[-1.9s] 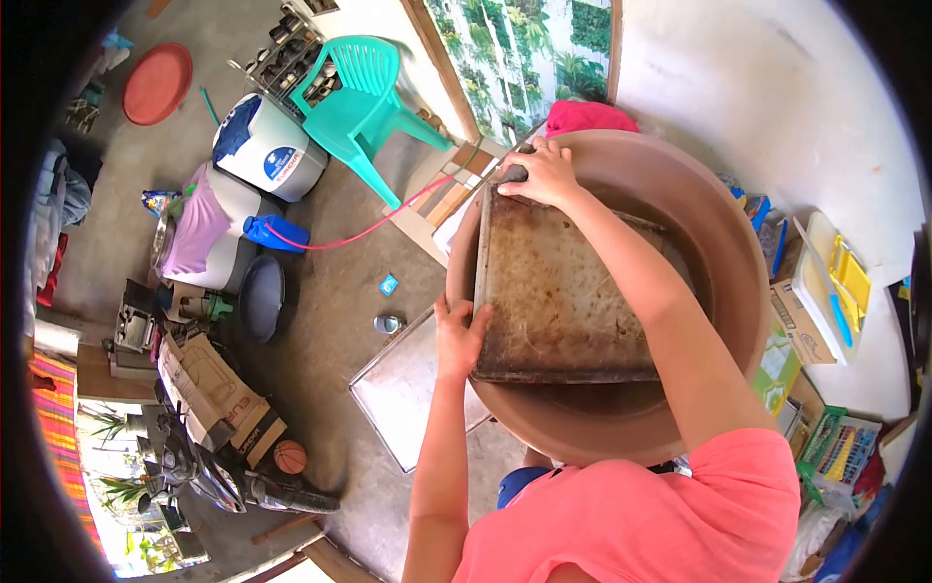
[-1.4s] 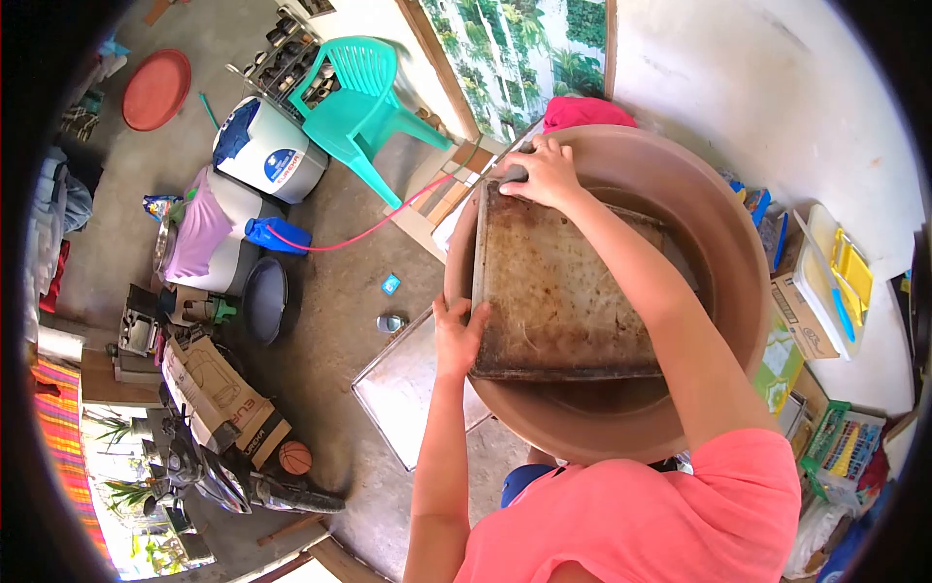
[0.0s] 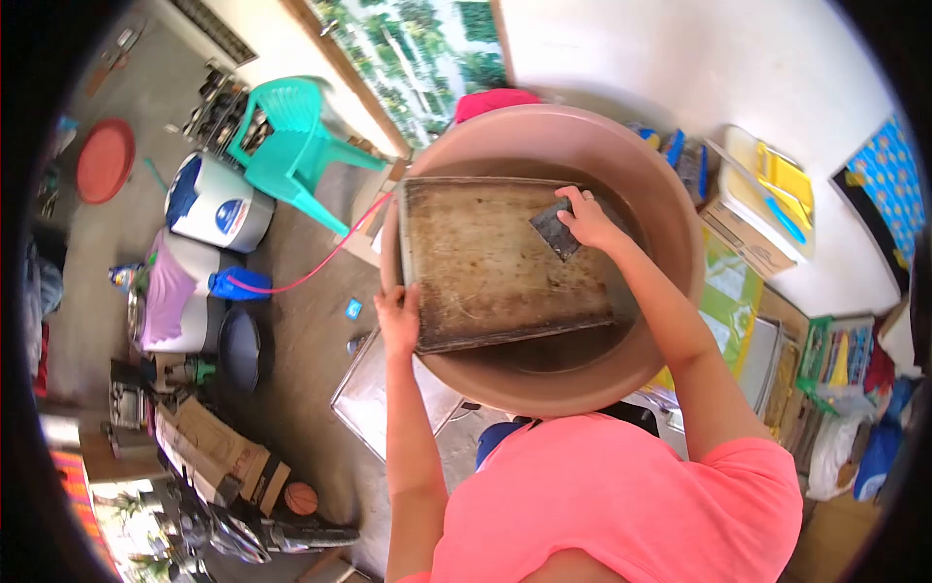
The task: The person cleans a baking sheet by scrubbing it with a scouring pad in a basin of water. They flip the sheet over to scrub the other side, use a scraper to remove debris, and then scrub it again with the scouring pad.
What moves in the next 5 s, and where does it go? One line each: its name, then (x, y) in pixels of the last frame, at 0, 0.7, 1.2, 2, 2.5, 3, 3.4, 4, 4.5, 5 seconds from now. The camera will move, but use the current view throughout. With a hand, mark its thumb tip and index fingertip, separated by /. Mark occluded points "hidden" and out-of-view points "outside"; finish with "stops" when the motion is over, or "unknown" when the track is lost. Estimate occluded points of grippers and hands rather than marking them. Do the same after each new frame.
flat dark abrasive pad: (555, 229) (611, 235) (533, 289) (563, 275) (603, 263) (554, 294) (556, 296) (591, 272) (552, 297) (559, 288)
right hand: (559, 215)/(559, 194) (618, 230)/(620, 224) (515, 313)/(517, 285) (554, 291)/(554, 291) (585, 273)/(583, 270) (544, 310)/(545, 306) (552, 308)/(552, 305) (580, 282)/(581, 280) (557, 309)/(555, 297) (557, 303)/(558, 266)

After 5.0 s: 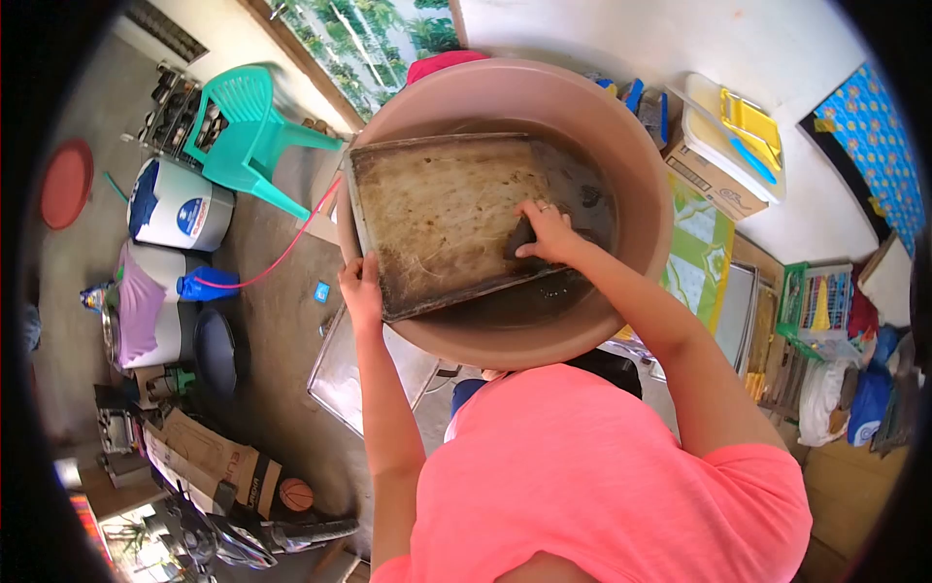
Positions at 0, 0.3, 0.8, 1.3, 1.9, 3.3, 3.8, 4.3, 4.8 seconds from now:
flat dark abrasive pad: (523, 238) (503, 250) (489, 262) (485, 261) (511, 273) (500, 259) (487, 259) (449, 271) (562, 185)
right hand: (522, 253)/(519, 215) (507, 269)/(489, 243) (490, 281)/(476, 259) (482, 280)/(478, 252) (497, 282)/(504, 252) (493, 276)/(491, 246) (480, 278)/(478, 249) (443, 299)/(440, 267) (572, 175)/(567, 155)

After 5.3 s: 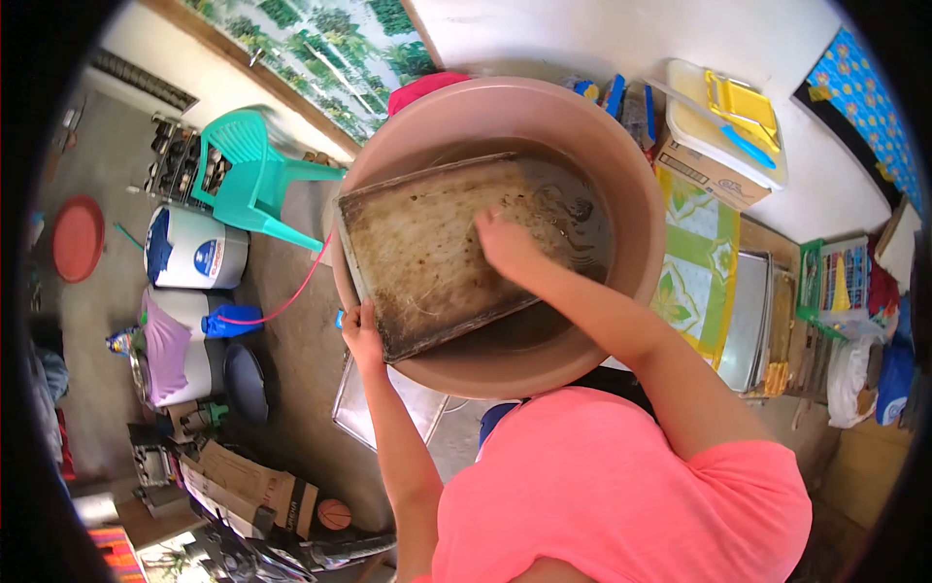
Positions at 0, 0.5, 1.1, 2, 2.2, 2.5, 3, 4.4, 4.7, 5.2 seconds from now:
flat dark abrasive pad: (482, 226) (484, 221) (488, 196) (532, 204) (483, 263) (516, 230) (478, 243) (497, 203) (486, 262) (507, 258)
right hand: (490, 235)/(489, 221) (485, 233)/(487, 216) (486, 209)/(488, 200) (524, 215)/(534, 200) (482, 285)/(482, 260) (511, 248)/(514, 238) (477, 259)/(479, 246) (494, 215)/(499, 202) (487, 278)/(486, 257) (506, 281)/(507, 255)

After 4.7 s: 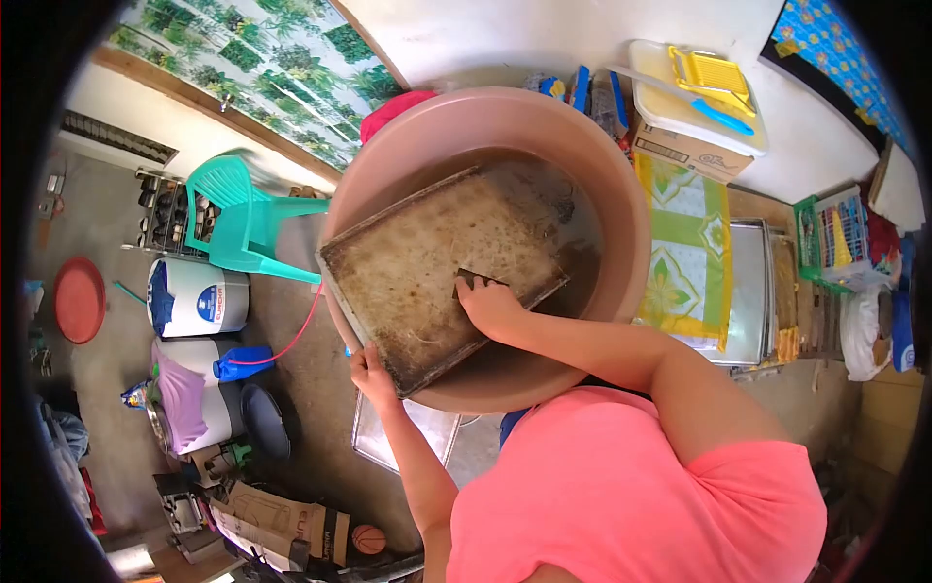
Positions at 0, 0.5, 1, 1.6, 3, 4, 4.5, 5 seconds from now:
stained metal baking sheet: (437, 277) (439, 277) (446, 275) (440, 274) (456, 280) (453, 280) (444, 286) (435, 291)
flat dark abrasive pad: (473, 278) (493, 270) (540, 175) (533, 171) (742, 309) (703, 281) (711, 281) (711, 281)
small steel wool scourer: (564, 211) (564, 211) (564, 211) (564, 211) (564, 211) (564, 211) (554, 189) (423, 309)
left hand: (369, 345)/(376, 356) (368, 344)/(377, 355) (370, 343)/(377, 355) (375, 348)/(378, 354) (379, 354)/(390, 357) (380, 356)/(371, 355) (386, 355)/(382, 358) (388, 354)/(381, 356)
right hand: (476, 294)/(473, 274) (496, 294)/(493, 268) (540, 167)/(539, 158) (530, 164)/(528, 157) (749, 322)/(748, 319) (714, 249)/(732, 231) (547, 200)/(550, 175) (422, 316)/(417, 302)

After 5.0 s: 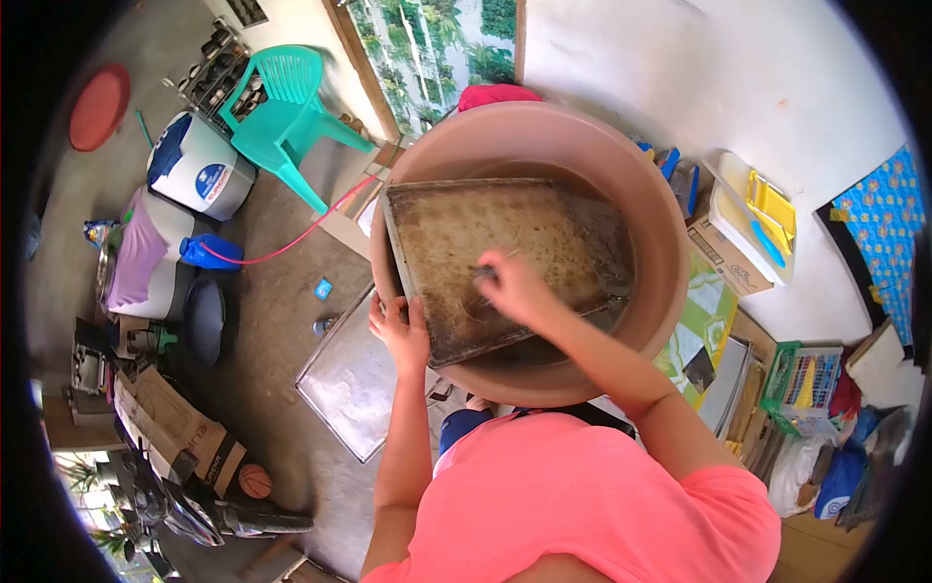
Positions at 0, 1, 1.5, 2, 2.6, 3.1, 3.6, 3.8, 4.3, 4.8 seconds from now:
stained metal baking sheet: (492, 265) (490, 256) (485, 254) (480, 253) (481, 253) (485, 250) (482, 252) (479, 252) (475, 256) (473, 258)
small steel wool scourer: (484, 274) (449, 243) (494, 187) (537, 184) (553, 183) (549, 181) (403, 182) (402, 235) (386, 187) (395, 212)
right hand: (481, 280)/(484, 265) (449, 244)/(450, 237) (487, 189)/(490, 184) (530, 179)/(533, 178) (547, 183)/(550, 178) (547, 183)/(546, 180) (403, 190)/(400, 191) (401, 237)/(396, 236) (389, 192)/(385, 191) (397, 223)/(396, 225)

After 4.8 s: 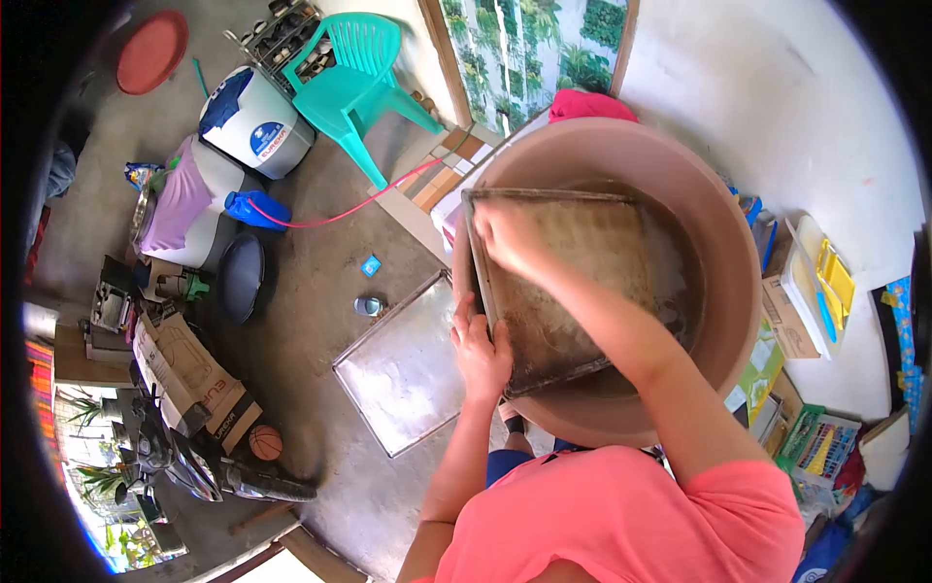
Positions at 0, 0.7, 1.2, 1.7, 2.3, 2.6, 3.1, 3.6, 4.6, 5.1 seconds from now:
small steel wool scourer: (486, 219) (486, 207) (578, 201) (596, 206) (544, 203) (613, 205) (594, 200) (514, 204) (616, 219) (586, 224)
right hand: (487, 232)/(487, 234) (481, 205)/(482, 203) (571, 209)/(571, 206) (588, 211)/(586, 208) (542, 212)/(538, 209) (605, 208)/(602, 205) (588, 203)/(588, 200) (515, 211)/(511, 206) (609, 216)/(604, 220) (578, 229)/(576, 224)

